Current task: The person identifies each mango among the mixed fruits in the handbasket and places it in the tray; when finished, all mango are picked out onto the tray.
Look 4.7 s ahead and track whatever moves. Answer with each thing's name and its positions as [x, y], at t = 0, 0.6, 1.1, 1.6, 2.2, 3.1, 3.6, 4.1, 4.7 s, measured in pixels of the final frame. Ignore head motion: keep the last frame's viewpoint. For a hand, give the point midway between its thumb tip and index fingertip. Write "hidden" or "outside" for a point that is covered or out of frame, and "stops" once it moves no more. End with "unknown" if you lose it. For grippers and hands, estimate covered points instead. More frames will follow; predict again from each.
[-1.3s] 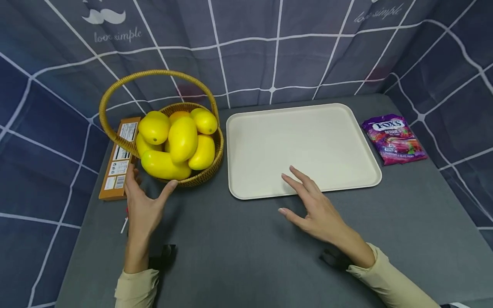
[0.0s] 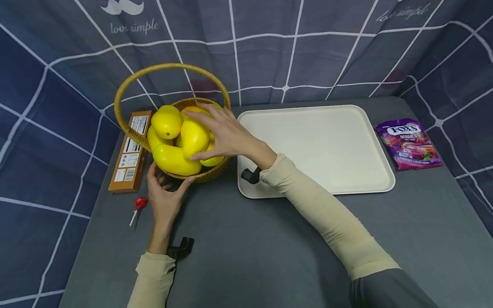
yellow mango: [195, 137] [195, 137] [200, 133] [227, 130] [254, 127] [260, 127] stops
right hand: [184, 135] [182, 137] [189, 134] [219, 134] [249, 131] [255, 128] [253, 128] [255, 129] [257, 126]

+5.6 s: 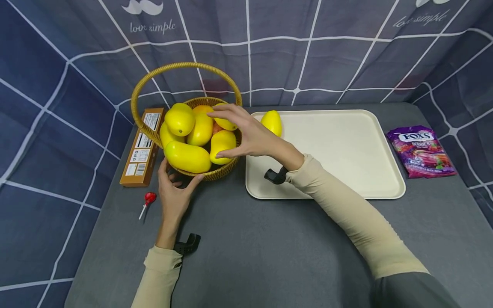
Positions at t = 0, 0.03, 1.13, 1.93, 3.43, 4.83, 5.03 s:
yellow mango: [180, 120] [180, 120] [179, 123] [184, 121] [261, 145] [268, 164] [268, 163]
right hand: [209, 135] [206, 134] [166, 122] [171, 125] [254, 158] [261, 173] [261, 173]

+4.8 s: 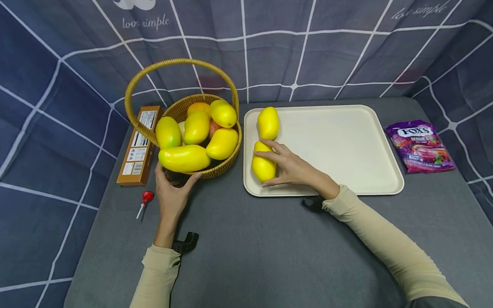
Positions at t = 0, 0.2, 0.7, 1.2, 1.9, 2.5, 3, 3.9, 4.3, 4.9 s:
yellow mango: [263, 162] [263, 161] [254, 164] stops
long yellow mango: [184, 158] [184, 158] [184, 158] [184, 158] [182, 158] [177, 154] [194, 146] [243, 136] [272, 129] [292, 124]
right hand: [258, 171] [258, 171] [256, 167] [213, 160] [177, 161] [173, 156] [187, 148] [240, 136] [270, 126] [289, 118]

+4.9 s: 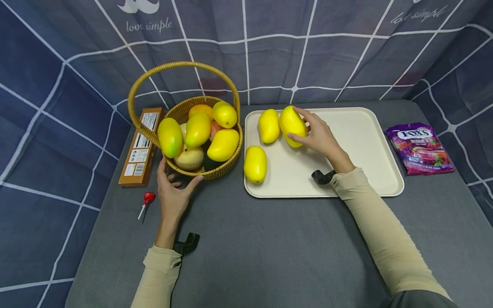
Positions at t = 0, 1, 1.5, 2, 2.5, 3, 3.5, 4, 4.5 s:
yellow mango: [223, 145] [223, 145] [223, 145] [223, 145] [223, 145] [222, 146] [221, 145] [216, 150] [215, 153]
right hand: [290, 120] [293, 119] [293, 120] [288, 119] [233, 143] [215, 151] [213, 148] [207, 154] [207, 159]

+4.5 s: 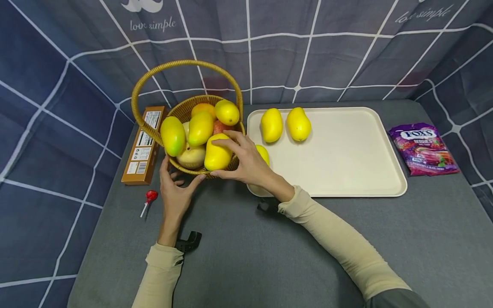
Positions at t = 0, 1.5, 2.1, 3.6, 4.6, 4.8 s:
yellow mango: [218, 152] [288, 158] [287, 159] [287, 155] stops
right hand: [210, 158] [284, 167] [283, 169] [278, 162] [233, 127] [226, 121]

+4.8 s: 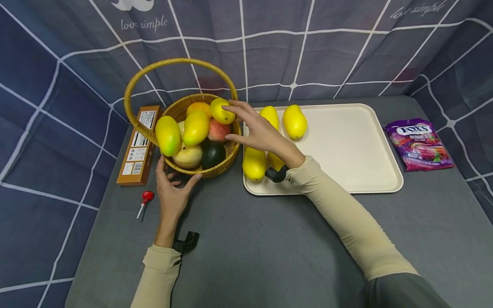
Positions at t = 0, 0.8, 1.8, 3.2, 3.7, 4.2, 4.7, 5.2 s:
yellow mango: [222, 111] [220, 114] [219, 121] [235, 125] [259, 126] [281, 124] [315, 113] [323, 116]
right hand: [221, 121] [215, 122] [213, 126] [230, 135] [255, 137] [277, 135] [311, 121] [319, 122]

